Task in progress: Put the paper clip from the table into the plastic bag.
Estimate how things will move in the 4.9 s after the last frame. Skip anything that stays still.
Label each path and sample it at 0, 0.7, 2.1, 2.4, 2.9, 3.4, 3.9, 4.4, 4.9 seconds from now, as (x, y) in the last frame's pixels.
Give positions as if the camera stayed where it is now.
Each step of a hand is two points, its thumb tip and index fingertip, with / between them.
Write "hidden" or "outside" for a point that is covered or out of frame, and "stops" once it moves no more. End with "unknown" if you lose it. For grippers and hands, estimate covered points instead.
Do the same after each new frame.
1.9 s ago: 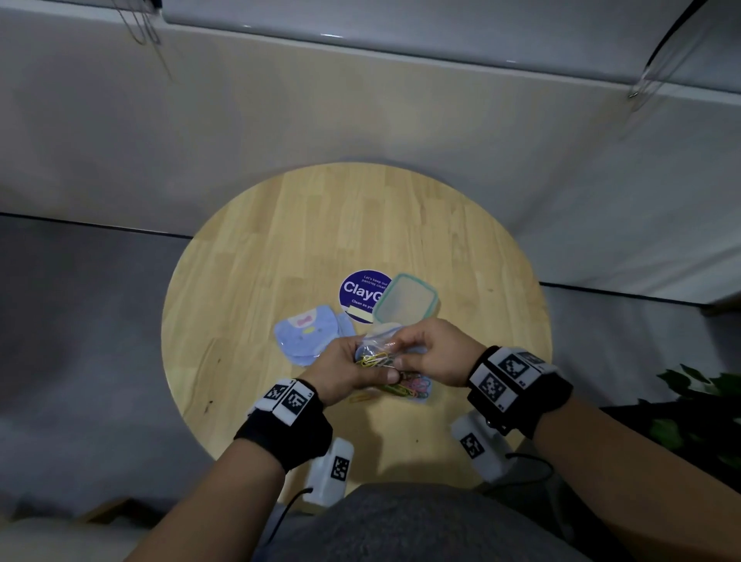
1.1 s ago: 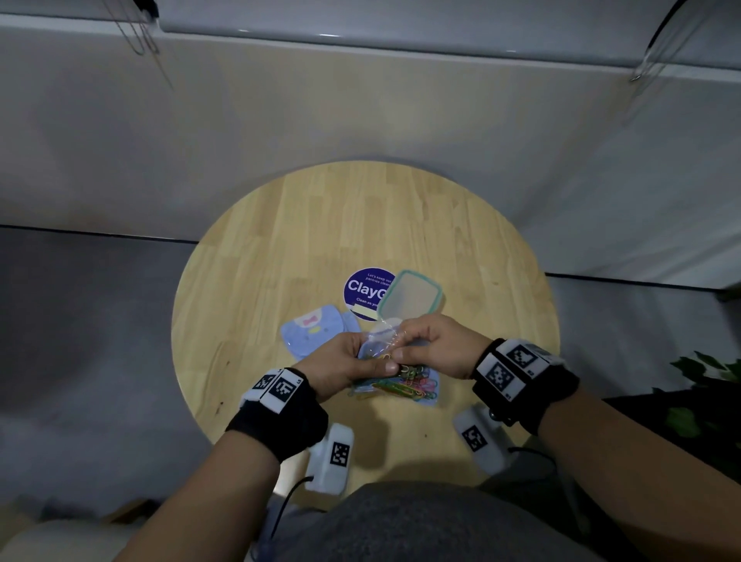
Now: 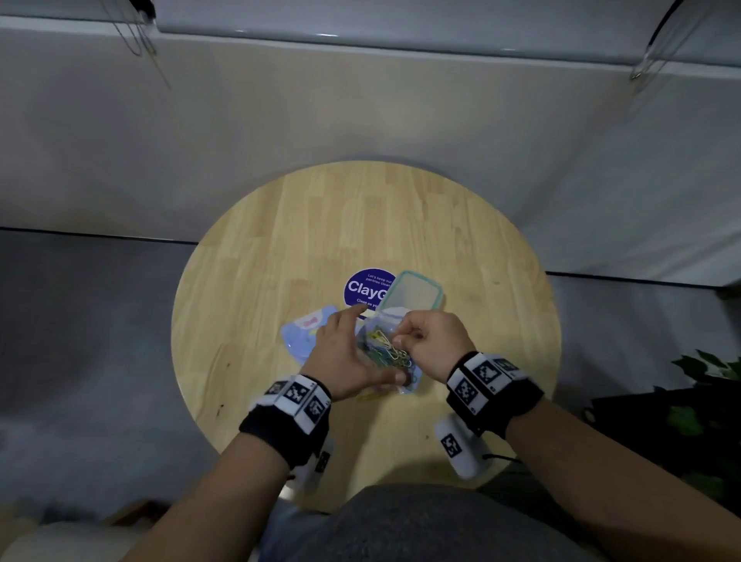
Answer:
zip bag of colorful paper clips: (386, 349) (319, 366) (322, 388) (326, 388) (367, 389) (383, 379) (337, 379) (305, 398) (311, 404)
bunch of red and orange paper clips: hidden (383, 377) (376, 383) (387, 385) (398, 359) (388, 346) (335, 379) (302, 398) (308, 403)
bunch of yellow and green paper clips: hidden hidden hidden hidden hidden hidden (398, 389) (365, 400) (367, 395)
left hand: (402, 373)/(366, 308) (337, 392)/(304, 353) (336, 414)/(309, 375) (343, 413)/(314, 378) (384, 414)/(353, 377) (399, 392)/(367, 363) (358, 403)/(321, 368) (324, 421)/(287, 384) (326, 429)/(292, 388)
right hand: (396, 340)/(394, 342) (409, 383)/(394, 358) (393, 391)/(383, 377) (398, 390)/(385, 371) (395, 377)/(395, 370) (377, 367)/(385, 360) (381, 341)/(374, 345) (378, 399)/(355, 383) (380, 395)/(368, 398)

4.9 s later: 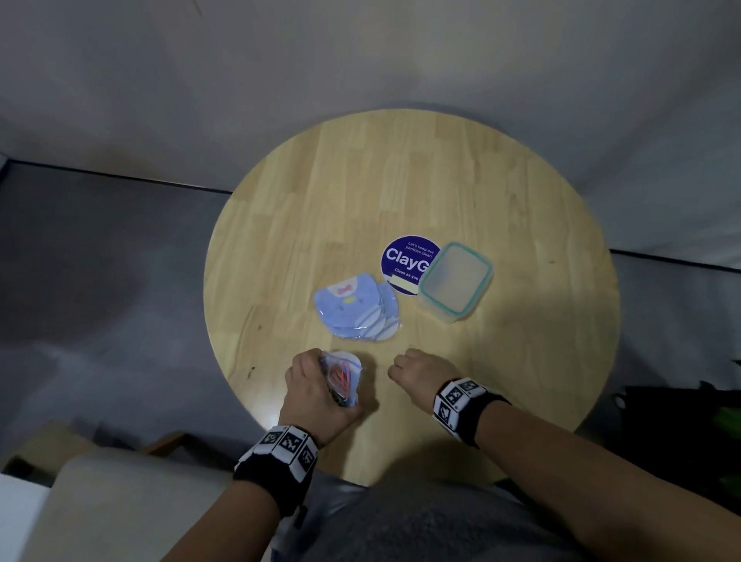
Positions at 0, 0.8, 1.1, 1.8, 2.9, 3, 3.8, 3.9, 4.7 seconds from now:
zip bag of colorful paper clips: (342, 378) (355, 370) (359, 370) (358, 366) (348, 372) (346, 375) (346, 379) (346, 380) (367, 367)
bunch of red and orange paper clips: (339, 378) (353, 371) (357, 371) (356, 368) (346, 373) (343, 376) (342, 381) (343, 380) (364, 369)
left hand: (357, 405)/(323, 359) (369, 397)/(337, 352) (373, 399)/(340, 352) (372, 394)/(340, 349) (365, 399)/(330, 354) (363, 401)/(328, 356) (362, 404)/(328, 362) (363, 405)/(329, 362) (386, 398)/(350, 353)
right hand: (413, 375)/(399, 375) (413, 363)/(402, 353) (418, 370)/(404, 353) (407, 363)/(400, 349) (412, 372)/(408, 362) (403, 370)/(402, 362) (404, 378)/(398, 366) (405, 378)/(397, 366) (413, 375)/(422, 364)

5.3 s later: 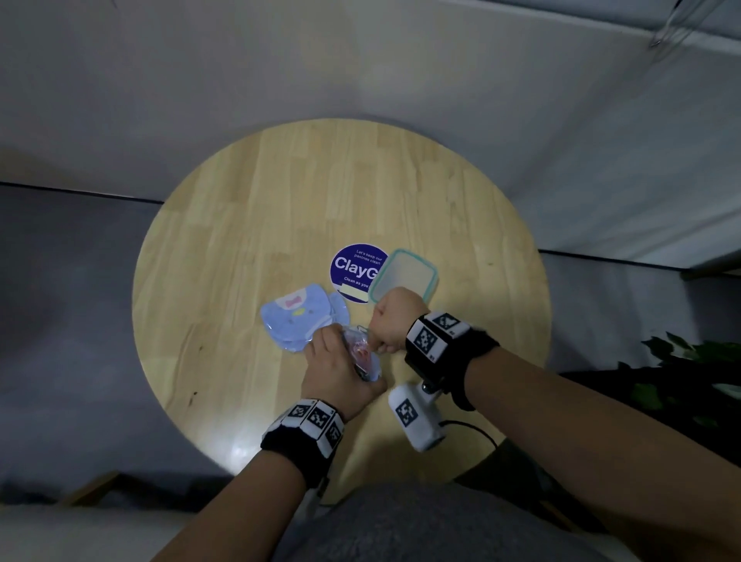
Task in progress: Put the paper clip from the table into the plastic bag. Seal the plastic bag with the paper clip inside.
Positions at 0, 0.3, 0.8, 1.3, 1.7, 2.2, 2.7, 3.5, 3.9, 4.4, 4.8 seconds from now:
zip bag of colorful paper clips: (364, 356) (366, 345) (378, 332) (392, 350) (391, 345) (398, 341) (401, 330) (402, 306) (405, 305) (412, 324) (414, 331)
left hand: (379, 366)/(348, 344) (387, 364)/(346, 327) (400, 354)/(366, 306) (396, 355)/(397, 336) (382, 321)/(387, 313) (384, 303)/(398, 302) (381, 292)/(394, 297) (387, 270)/(398, 272) (387, 266)/(391, 281) (412, 296)/(413, 294) (423, 302)/(423, 306)
right hand: (370, 341)/(373, 339) (368, 325)/(376, 332) (391, 326)/(380, 323) (393, 335)/(384, 331) (395, 328)/(384, 327) (401, 325)/(392, 321) (404, 320)/(403, 285) (415, 294)/(414, 281) (433, 281)/(440, 288) (431, 294)/(441, 305) (422, 298)/(434, 307)

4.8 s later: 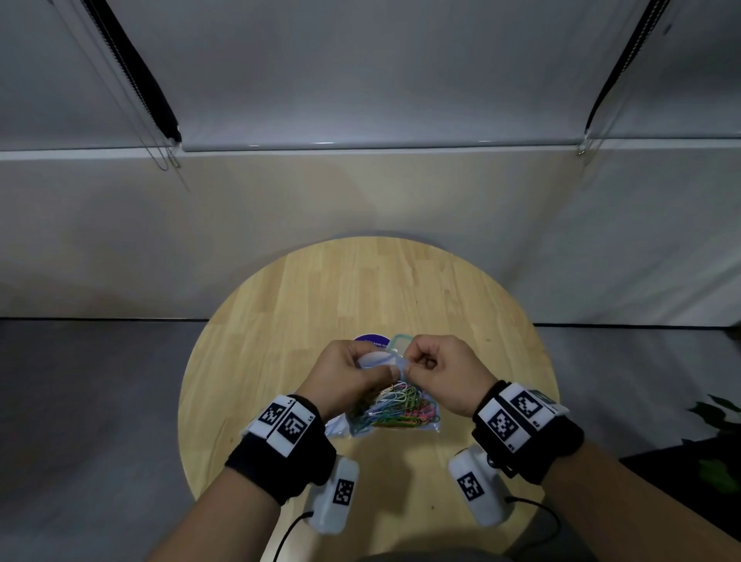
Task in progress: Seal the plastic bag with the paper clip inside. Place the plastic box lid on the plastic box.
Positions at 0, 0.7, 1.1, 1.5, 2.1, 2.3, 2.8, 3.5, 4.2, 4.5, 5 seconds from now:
zip bag of colorful paper clips: (395, 395) (402, 389) (409, 398) (407, 397) (410, 403) (410, 408) (405, 405) (454, 431) (463, 416) stops
clear box lid with teal rim: (401, 344) (401, 344) (401, 344) (401, 344) (401, 344) (401, 344) (401, 344) (406, 366) (389, 404) (388, 443) (383, 450)
clear plastic box: (401, 346) (401, 346) (401, 346) (401, 346) (401, 346) (401, 346) (401, 346) (406, 371) (389, 407) (387, 445) (382, 450)
left hand: (398, 370)/(398, 372) (388, 367)/(382, 374) (403, 370)/(398, 375) (398, 371)/(389, 378) (389, 378)/(390, 385) (385, 376)/(386, 383) (392, 373)/(389, 381) (390, 393)/(391, 366) (366, 424)/(367, 423) (368, 432)/(360, 433) (372, 443)/(347, 463)
right hand: (401, 367)/(408, 373) (415, 363)/(422, 369) (405, 369)/(411, 374) (412, 370)/(422, 374) (405, 379)/(414, 384) (405, 384)/(414, 389) (405, 378)/(415, 384) (479, 436)/(481, 441) (400, 407)/(404, 386) (402, 449)/(403, 442) (394, 443)/(412, 399)

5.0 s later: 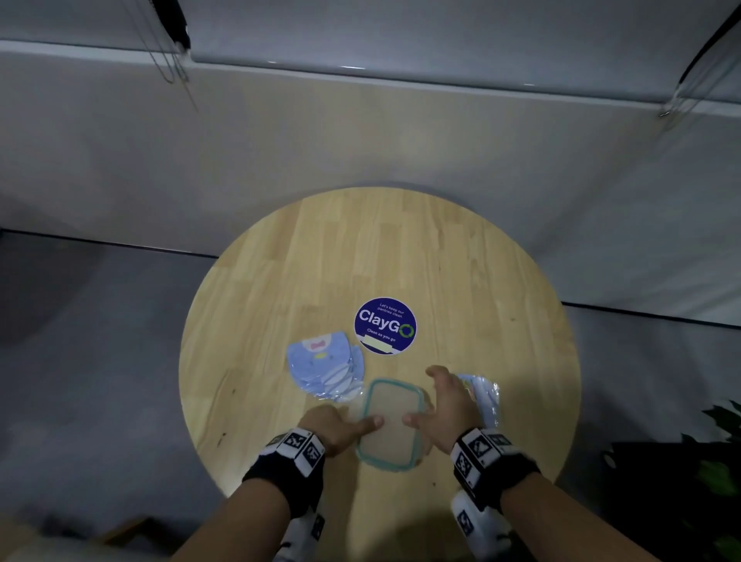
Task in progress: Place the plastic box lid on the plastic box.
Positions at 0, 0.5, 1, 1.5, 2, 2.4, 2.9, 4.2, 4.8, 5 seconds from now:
stack of light blue pouches: (325, 366) (325, 366) (325, 366) (337, 368) (344, 377) (345, 377) (335, 367) (402, 410) (391, 417) (391, 417)
clear box lid with teal rim: (391, 424) (386, 420) (386, 417) (402, 416) (433, 436) (428, 452) (431, 450) (416, 479) (398, 428) (397, 424)
left hand: (382, 416)/(353, 432) (357, 420)/(347, 422) (353, 391)/(334, 394) (340, 382)/(317, 343) (339, 387)/(327, 349) (339, 382)/(327, 348) (316, 365)/(315, 358) (384, 429)/(378, 421) (365, 436)/(368, 422) (360, 420)/(361, 409)
right hand: (405, 419)/(427, 375) (412, 423)/(412, 413) (414, 422)/(431, 417) (433, 419)/(431, 405) (464, 418)/(457, 402) (460, 438)/(454, 419) (448, 430)/(440, 410) (410, 433)/(400, 432) (432, 411)/(423, 410) (437, 404)/(430, 406)

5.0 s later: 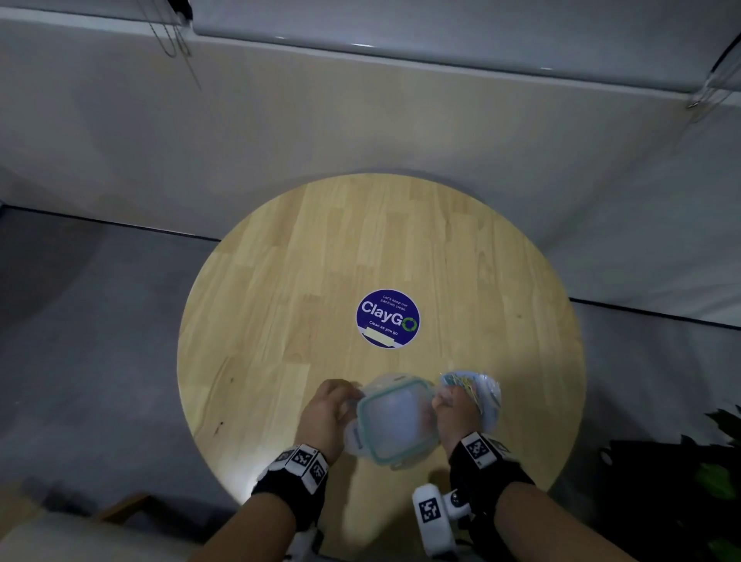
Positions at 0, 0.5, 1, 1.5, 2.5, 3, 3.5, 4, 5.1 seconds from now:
zip bag of colorful paper clips: (478, 395) (478, 395) (478, 395) (478, 395) (478, 395) (478, 395) (478, 395) (478, 395) (458, 397)
stack of light blue pouches: (397, 416) (397, 416) (397, 416) (397, 416) (397, 416) (397, 416) (397, 416) (397, 416) (388, 371)
clear box lid with teal rim: (396, 421) (387, 419) (391, 415) (390, 412) (390, 413) (389, 412) (390, 412) (389, 411) (381, 372)
clear plastic box: (394, 425) (387, 425) (391, 421) (390, 418) (390, 420) (389, 419) (390, 419) (389, 417) (384, 378)
left hand: (358, 414)/(360, 403) (378, 428)/(349, 390) (368, 424)/(345, 412) (360, 425)/(343, 418) (348, 411)/(352, 400) (347, 402)/(349, 401) (350, 395)/(342, 415) (350, 401)/(345, 391) (404, 412)/(376, 344)
right hand: (438, 401)/(431, 402) (433, 392)/(431, 392) (429, 399)/(428, 400) (436, 392)/(429, 398) (428, 401)/(428, 398) (424, 398)/(428, 396) (426, 392)/(437, 388) (426, 384)/(422, 393) (459, 408)/(461, 383)

